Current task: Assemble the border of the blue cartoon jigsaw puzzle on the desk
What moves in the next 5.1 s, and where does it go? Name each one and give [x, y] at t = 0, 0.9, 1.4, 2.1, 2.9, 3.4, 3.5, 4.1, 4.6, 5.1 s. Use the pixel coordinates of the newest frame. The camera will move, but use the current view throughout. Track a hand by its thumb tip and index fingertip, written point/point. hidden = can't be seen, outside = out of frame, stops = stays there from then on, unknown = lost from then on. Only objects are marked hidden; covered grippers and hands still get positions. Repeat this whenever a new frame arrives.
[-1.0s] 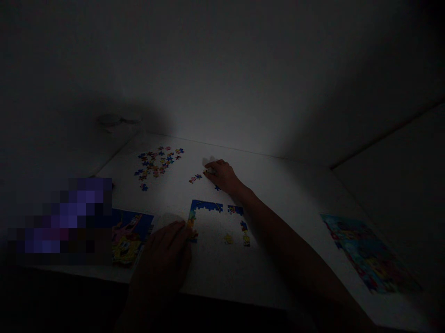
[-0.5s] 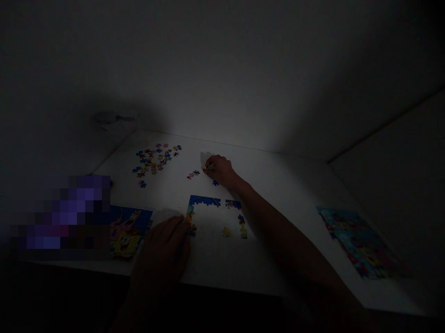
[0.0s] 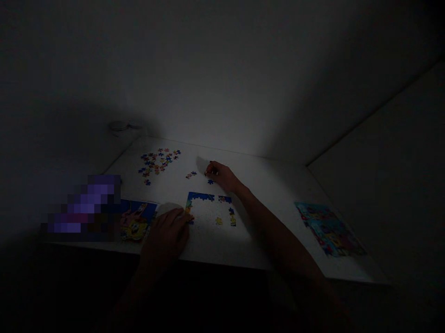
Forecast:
yellow jigsaw edge piece: [207, 175] [222, 212] [220, 211] [221, 211] [223, 216] [224, 219] [224, 220] [225, 223] [226, 220] [231, 220]
left hand: [184, 225]/[191, 217] [189, 226]/[190, 215] [187, 225]/[189, 215] [196, 226]/[200, 217] [223, 220]/[220, 215] [225, 224]/[221, 218] [224, 225]/[221, 219] [226, 228]/[222, 221] [227, 226]/[224, 219] [228, 223]/[228, 216]
right hand: [208, 174]/[209, 174] [225, 211]/[220, 209] [223, 212]/[218, 211] [225, 212]/[218, 207] [228, 210]/[223, 207] [237, 203]/[232, 200] [239, 198]/[236, 195] [236, 223]/[233, 218] [235, 226]/[232, 216] [236, 227]/[233, 216]

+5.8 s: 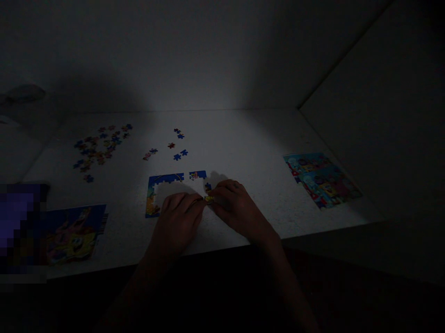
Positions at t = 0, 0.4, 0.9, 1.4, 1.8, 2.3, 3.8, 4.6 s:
yellow jigsaw edge piece: [207, 199] [206, 200] hidden hidden hidden hidden [201, 206] [201, 205]
left hand: [200, 208]/[207, 204] [200, 209]/[207, 204] [189, 209]/[191, 197] [190, 208]/[195, 200] [191, 209]/[195, 203] [195, 208]/[198, 204] [194, 217]/[200, 207] [191, 216]/[198, 209]
right hand: [212, 205]/[206, 197] [211, 205]/[207, 199] [204, 206]/[201, 196] [204, 205]/[201, 200] [203, 207]/[200, 203] [202, 207]/[199, 206] [203, 210]/[204, 208] [204, 208]/[203, 203]

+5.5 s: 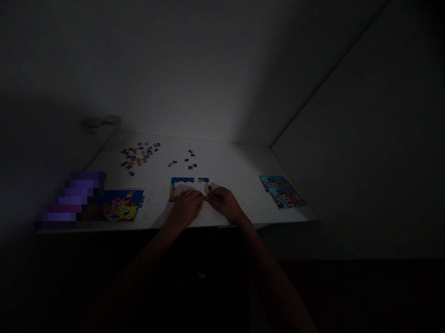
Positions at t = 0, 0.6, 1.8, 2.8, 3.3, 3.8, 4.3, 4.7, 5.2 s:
left hand: [201, 203]/[206, 201] [201, 203]/[206, 201] [200, 201]/[204, 193] [199, 200]/[203, 192] [197, 201]/[200, 200] [194, 203]/[200, 201] [196, 202]/[200, 200] [195, 205]/[197, 203] [204, 198]/[205, 198]
right hand: [209, 200]/[207, 199] [209, 203]/[206, 201] [209, 203]/[206, 202] [210, 203]/[206, 202] [212, 202]/[208, 198] [213, 200]/[210, 196] [214, 199]/[211, 194] stops

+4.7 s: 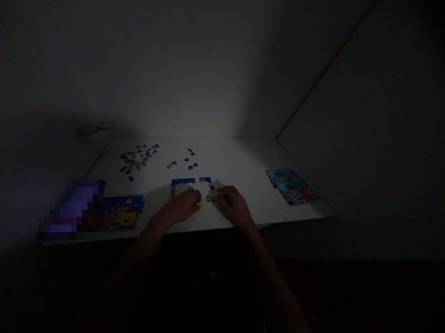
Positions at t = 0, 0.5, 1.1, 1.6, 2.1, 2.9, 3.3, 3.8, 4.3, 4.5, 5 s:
yellow jigsaw piece: [198, 203] [208, 199] [209, 198] [214, 197] [214, 197] [214, 196] [214, 195] [214, 195] hidden hidden hidden
left hand: [197, 208]/[199, 206] [205, 200]/[207, 200] [205, 198]/[209, 197] [209, 208]/[216, 202] stops

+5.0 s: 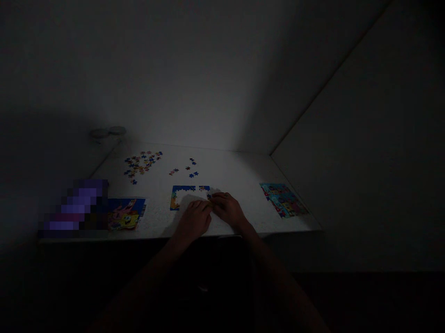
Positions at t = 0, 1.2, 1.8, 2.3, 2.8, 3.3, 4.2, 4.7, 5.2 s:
left hand: [208, 214]/[214, 209] [173, 212]/[178, 205] stops
right hand: [213, 206]/[208, 202] [208, 207]/[209, 198] [209, 206]/[208, 198] [210, 203]/[208, 197] [218, 194]/[216, 193] [207, 167]/[205, 167] [195, 177]/[193, 173] stops

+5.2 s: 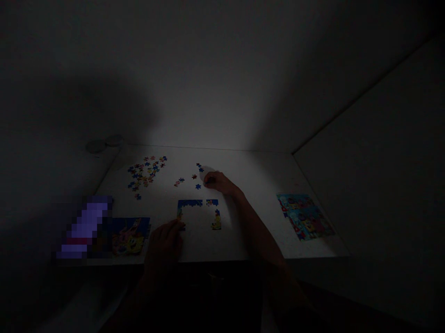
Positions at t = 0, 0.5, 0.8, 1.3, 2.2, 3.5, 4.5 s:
right hand: [206, 186]/[204, 185] [209, 181]/[203, 183] [210, 181]/[203, 182] [211, 180]/[204, 183] [209, 181]/[207, 181] [209, 183]/[206, 183] [207, 174]/[207, 174]

